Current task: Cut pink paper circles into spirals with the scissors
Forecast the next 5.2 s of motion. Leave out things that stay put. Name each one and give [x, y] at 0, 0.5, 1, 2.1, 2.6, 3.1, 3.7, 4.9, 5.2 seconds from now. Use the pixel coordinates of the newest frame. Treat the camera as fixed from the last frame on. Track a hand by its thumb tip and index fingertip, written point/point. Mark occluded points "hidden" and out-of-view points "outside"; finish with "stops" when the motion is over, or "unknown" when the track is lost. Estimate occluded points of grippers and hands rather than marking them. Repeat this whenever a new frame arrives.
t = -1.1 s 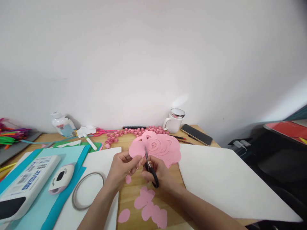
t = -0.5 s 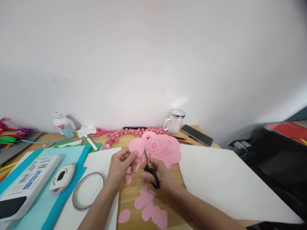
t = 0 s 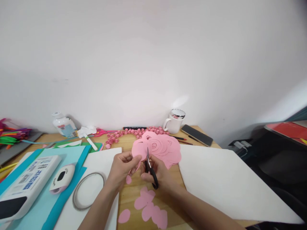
left hand: [143, 156]/[136, 166] [141, 155]/[135, 163] [138, 151]/[136, 156] [143, 156]/[136, 167] [137, 151]/[134, 157] [143, 156]/[137, 166] stops
right hand: [139, 179]/[142, 165] [140, 176]/[143, 168] [141, 176]/[143, 170] [139, 177]/[143, 169] [141, 175]/[145, 171] [138, 182]/[142, 170] [140, 176]/[144, 170] [139, 180]/[142, 169] [139, 178]/[144, 172]

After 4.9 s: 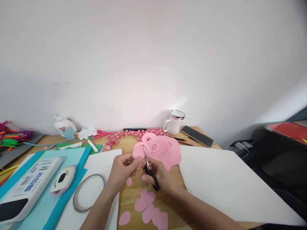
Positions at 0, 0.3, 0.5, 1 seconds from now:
left hand: [143, 158]/[138, 168] [142, 157]/[136, 167] [137, 153]/[135, 161] [141, 155]/[137, 166]

